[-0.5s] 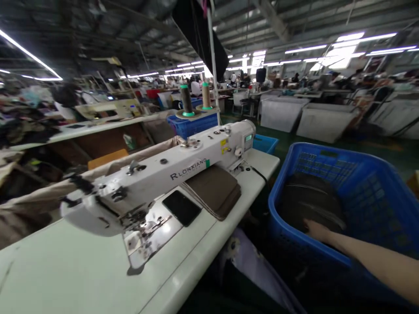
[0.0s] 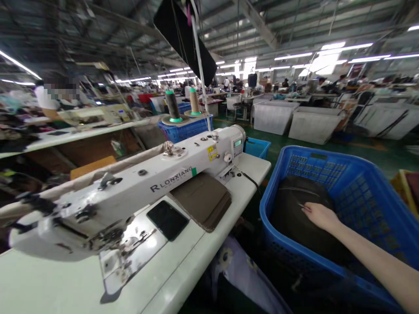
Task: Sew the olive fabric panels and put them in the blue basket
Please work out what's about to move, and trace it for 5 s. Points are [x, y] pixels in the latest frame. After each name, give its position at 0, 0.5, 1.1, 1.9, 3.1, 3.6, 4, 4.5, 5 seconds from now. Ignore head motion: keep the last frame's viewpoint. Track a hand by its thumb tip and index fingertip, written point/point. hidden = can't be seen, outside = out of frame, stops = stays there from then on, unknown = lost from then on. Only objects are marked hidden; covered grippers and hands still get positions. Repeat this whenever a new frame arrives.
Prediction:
olive fabric panel: [305, 212] [253, 261] outside outside outside outside outside outside [83, 297]
small metal thread snips: [303, 207] [247, 236] [120, 302] [127, 286] stops

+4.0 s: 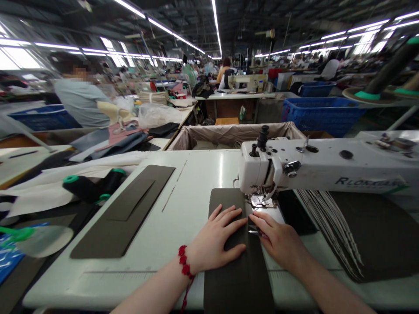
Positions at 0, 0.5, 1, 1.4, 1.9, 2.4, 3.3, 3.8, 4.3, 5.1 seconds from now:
olive fabric panel: [234, 244] [232, 230] [231, 209] [229, 195] [228, 181] [228, 180] [228, 178] [222, 191] [194, 269] [205, 271]
small metal thread snips: [255, 231] [255, 231] [255, 232] [255, 231] [255, 231] [256, 232] [255, 231] [260, 232] [324, 284] outside
left hand: [244, 249]/[250, 221] [240, 242]/[250, 222] [239, 237]/[249, 220] [239, 236]/[248, 218] [241, 232]/[245, 211] unknown
right hand: [264, 232]/[250, 217] [263, 232]/[250, 217] [264, 232]/[250, 217] [263, 233]/[250, 217] [265, 233]/[250, 219] [265, 233]/[250, 219] [264, 233]/[250, 219] [263, 235]/[250, 222] [309, 283]/[299, 281] outside

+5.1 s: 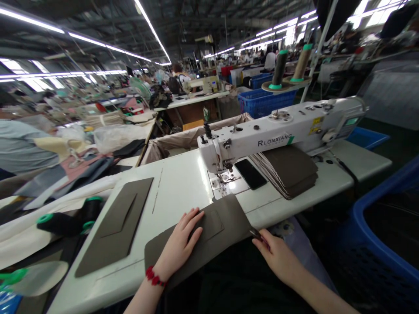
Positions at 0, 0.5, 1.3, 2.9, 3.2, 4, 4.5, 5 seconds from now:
olive fabric panel: [198, 238] [200, 236] [116, 219] [115, 224] stops
olive fabric panel: hidden hidden hidden [351, 210] [225, 234] [214, 221] stops
small metal thread snips: [257, 235] [260, 232] hidden hidden [243, 220] [229, 198] stops
left hand: [201, 229]/[205, 214] [204, 230]/[200, 210] [112, 194]/[109, 197] unknown
right hand: [256, 240]/[257, 245] [260, 235]/[263, 244] [301, 235]/[291, 228] [402, 242]/[393, 239] [236, 221]/[239, 230] [233, 196]/[221, 188] stops

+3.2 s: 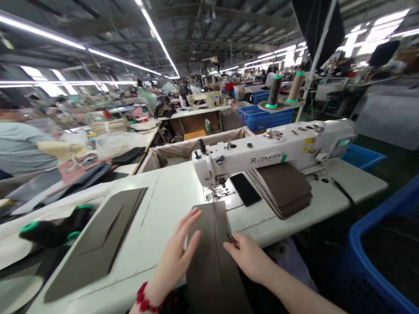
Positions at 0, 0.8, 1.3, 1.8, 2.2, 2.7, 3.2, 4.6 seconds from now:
olive fabric panel: [213, 257] [203, 240] [204, 238] [203, 237] [204, 232] [202, 224] [200, 213] [193, 183]
small metal thread snips: [233, 241] [221, 214] stops
left hand: [196, 234]/[197, 214] [211, 234]/[213, 207] unknown
right hand: [226, 242]/[228, 252] [226, 212]/[214, 203] [227, 212]/[214, 203] [228, 212]/[214, 204] stops

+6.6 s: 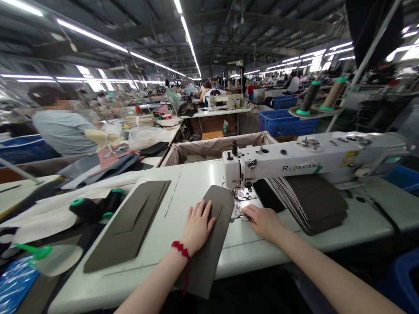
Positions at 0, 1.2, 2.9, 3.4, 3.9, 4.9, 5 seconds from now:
olive fabric panel: [206, 237] hidden [155, 203] stops
olive fabric panel: hidden hidden outside outside [264, 269] [225, 242] [225, 241]
small metal thread snips: [245, 215] [275, 267] outside outside [399, 264] [241, 215] [241, 215]
right hand: [253, 221]/[242, 212] [275, 274]/[276, 280] outside outside outside [247, 217]/[237, 205] [247, 217]/[236, 205]

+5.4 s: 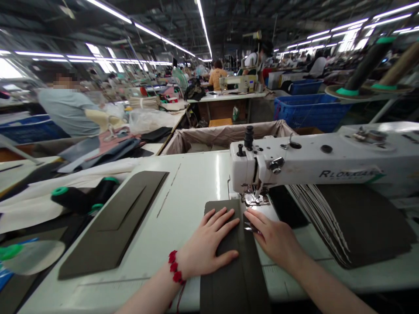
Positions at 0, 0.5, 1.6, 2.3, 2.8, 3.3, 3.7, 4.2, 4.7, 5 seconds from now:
olive fabric panel: [229, 262] [229, 261] [227, 247] [227, 218] [224, 197] [221, 183] [221, 179] stops

